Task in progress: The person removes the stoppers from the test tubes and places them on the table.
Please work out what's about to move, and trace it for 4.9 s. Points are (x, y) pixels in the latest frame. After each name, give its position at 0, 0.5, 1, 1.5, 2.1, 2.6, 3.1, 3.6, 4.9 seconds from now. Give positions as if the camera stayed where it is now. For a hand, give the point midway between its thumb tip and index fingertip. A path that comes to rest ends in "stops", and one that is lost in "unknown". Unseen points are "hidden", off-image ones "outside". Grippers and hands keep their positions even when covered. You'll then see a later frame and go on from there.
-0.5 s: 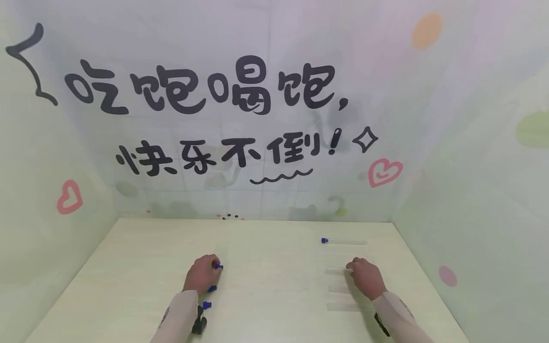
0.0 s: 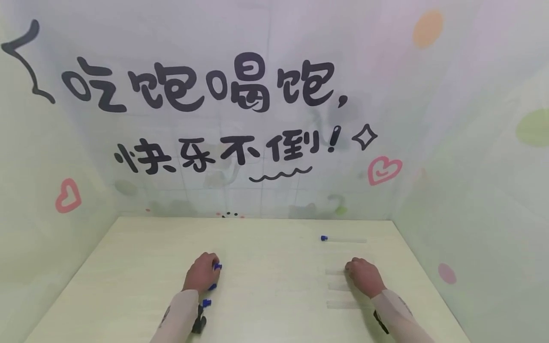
blue stopper: (323, 238) (323, 238) (323, 238) (323, 238) (323, 238) (323, 238) (323, 238) (324, 246) (297, 263)
clear test tube: (347, 240) (347, 240) (347, 240) (347, 240) (347, 240) (347, 240) (347, 240) (345, 247) (320, 261)
left hand: (212, 266) (211, 254) (229, 250) (253, 246) (280, 240) (297, 242) (300, 249) (298, 249) (290, 262)
right hand: (341, 271) (339, 266) (337, 262) (339, 254) (341, 242) (338, 237) (343, 238) (341, 246) (317, 260)

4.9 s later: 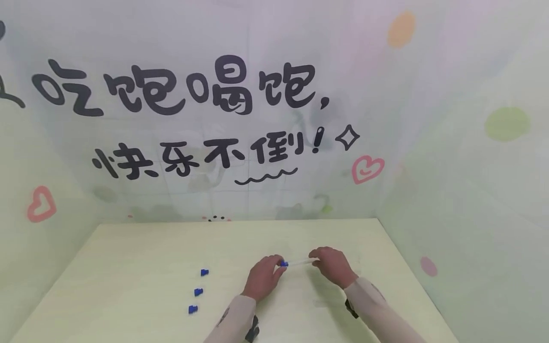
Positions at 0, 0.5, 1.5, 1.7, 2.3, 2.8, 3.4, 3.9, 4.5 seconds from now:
blue stopper: (284, 264) (276, 265) (277, 270) (275, 270) (271, 270) (264, 265) (235, 254) (215, 253) (203, 258)
clear test tube: (306, 261) (300, 265) (301, 269) (300, 270) (297, 269) (293, 264) (316, 256) (326, 258) (332, 260)
left hand: (277, 264) (269, 268) (268, 272) (266, 272) (264, 271) (259, 266) (229, 255) (210, 254) (197, 260)
right hand: (303, 260) (297, 264) (296, 269) (295, 270) (292, 269) (292, 264) (314, 257) (324, 257) (329, 261)

